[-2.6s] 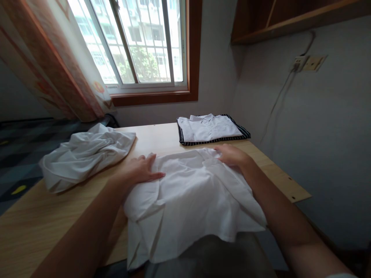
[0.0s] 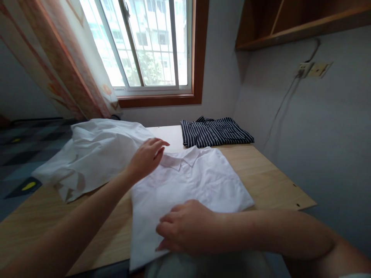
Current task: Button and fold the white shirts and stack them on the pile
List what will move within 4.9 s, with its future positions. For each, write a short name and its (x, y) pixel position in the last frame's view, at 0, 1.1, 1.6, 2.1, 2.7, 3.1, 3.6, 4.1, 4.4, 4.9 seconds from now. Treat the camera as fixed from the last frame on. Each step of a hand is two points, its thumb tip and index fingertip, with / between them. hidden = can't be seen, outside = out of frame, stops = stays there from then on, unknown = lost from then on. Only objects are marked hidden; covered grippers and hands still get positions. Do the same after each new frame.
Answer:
white shirt: (187, 189) (190, 210) (191, 212) (193, 208) (187, 196) (192, 194) (192, 185) (191, 175) (185, 176) (183, 161)
left hand: (162, 150)/(169, 147) (185, 166)/(188, 167) (186, 167)/(186, 167) (192, 172)/(196, 173) (186, 167)/(187, 169) (202, 188)/(204, 185) (194, 175)/(194, 176) (185, 167)/(187, 167) (177, 159)/(179, 157) (164, 148)/(165, 146)
right hand: (160, 234)/(170, 226) (195, 161)/(194, 164) (194, 165)/(194, 167) (203, 148)/(204, 149) (208, 144)/(208, 146) (216, 139)/(217, 139) (218, 137)/(220, 138) (219, 139)/(222, 132) (192, 184)/(189, 174) (199, 161)/(196, 162)

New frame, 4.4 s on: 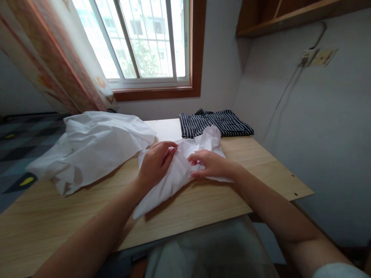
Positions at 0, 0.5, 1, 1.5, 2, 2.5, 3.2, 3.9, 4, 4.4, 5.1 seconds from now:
white shirt: (183, 168) (180, 152) (188, 169) (187, 167) (193, 140) (196, 182) (189, 180) (191, 181) stops
left hand: (174, 151)/(176, 149) (161, 139)/(161, 137) (188, 162)/(189, 161) (189, 158)/(188, 160) (156, 136)/(154, 134) unknown
right hand: (190, 175)/(187, 166) (196, 152)/(194, 153) (188, 153)/(194, 162) (189, 152)/(193, 158) (248, 93)/(243, 106) (219, 121)/(223, 121) (194, 164)/(192, 149) (196, 159)/(195, 162) (196, 156)/(196, 159) (198, 146)/(199, 150) (196, 149)/(199, 152)

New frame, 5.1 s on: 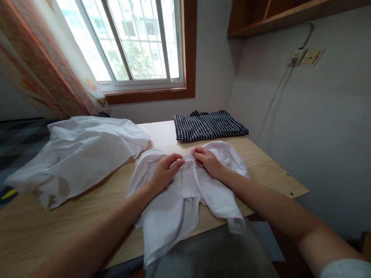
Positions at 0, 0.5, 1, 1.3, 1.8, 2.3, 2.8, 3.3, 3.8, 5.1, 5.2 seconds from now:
white shirt: (187, 189) (187, 190) (187, 190) (185, 187) (134, 161) (89, 138) (77, 140) stops
black striped shirt: (210, 126) (210, 126) (210, 126) (210, 126) (210, 126) (210, 126) (193, 152) (187, 189) (187, 196) stops
left hand: (183, 160)/(184, 161) (180, 157)/(181, 159) (178, 191)/(172, 161) (177, 186)/(176, 156) unknown
right hand: (191, 153)/(194, 156) (190, 158)/(193, 160) (210, 171)/(208, 152) (198, 167)/(196, 162) (194, 151)/(189, 139) (194, 140)/(193, 136) (169, 185)/(172, 184) (184, 152)/(177, 145) (188, 154)/(186, 154) (192, 143)/(194, 144) (194, 141)/(196, 142)

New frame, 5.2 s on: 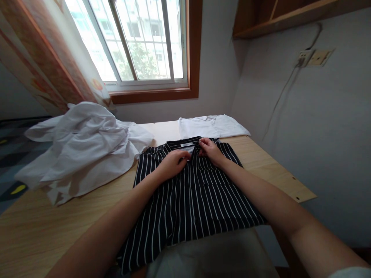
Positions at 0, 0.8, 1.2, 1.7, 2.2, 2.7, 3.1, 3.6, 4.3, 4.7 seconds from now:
black striped shirt: (190, 195) (189, 192) (191, 193) (191, 192) (191, 190) (184, 167) (191, 168) (189, 161) (186, 187) (188, 187)
left hand: (186, 158)/(191, 159) (182, 167)/(178, 171) (195, 177)/(197, 175) (200, 196)/(199, 198) (199, 189)/(197, 191) (179, 139)/(179, 143) (191, 180)/(189, 155) (179, 160)/(189, 150) (183, 163)/(188, 163) (185, 158)/(190, 159)
right hand: (198, 142)/(199, 142) (206, 136)/(207, 139) (207, 135)/(208, 138) unknown

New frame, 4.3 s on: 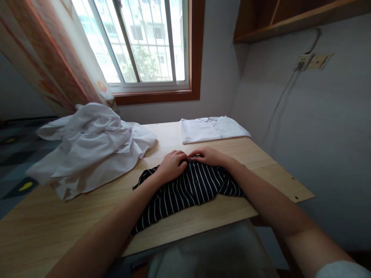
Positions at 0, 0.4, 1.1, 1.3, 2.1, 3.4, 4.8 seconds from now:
black striped shirt: (188, 185) (190, 184) (191, 182) (190, 180) (192, 179) (186, 161) (191, 160)
left hand: (186, 162)/(190, 162) (187, 157)/(192, 158) (191, 159)/(190, 159) (188, 156)/(188, 158) (194, 165)/(194, 164) (175, 148)/(176, 146) (171, 144)/(169, 147)
right hand: (192, 159)/(188, 159) (193, 152)/(193, 155) (192, 152)/(195, 157) (195, 148)/(197, 152) (208, 136)/(209, 142) (194, 152)/(196, 154) (211, 132)/(210, 140)

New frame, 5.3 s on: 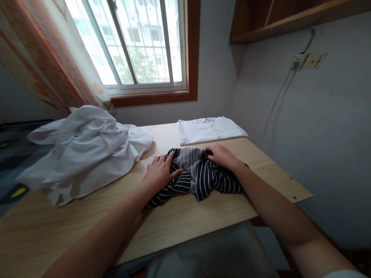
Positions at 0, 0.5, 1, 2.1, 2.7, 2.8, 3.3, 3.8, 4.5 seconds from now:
black striped shirt: (192, 175) (155, 144) (65, 128) (83, 143) stops
white shirt: (211, 130) (211, 130) (211, 130) (190, 166) (194, 192) stops
left hand: (183, 168)/(175, 154) (137, 136)/(127, 123) (115, 133)/(111, 128) (173, 150)/(176, 140) (189, 176)/(189, 160) (190, 172)/(188, 156) (192, 153)/(195, 154) (192, 157)/(192, 159) (192, 157)/(192, 158)
right hand: (205, 157)/(203, 153) (198, 148)/(193, 137) (199, 149)/(197, 140) (161, 202)/(153, 201) (195, 152)/(192, 152) (196, 153)/(195, 155) stops

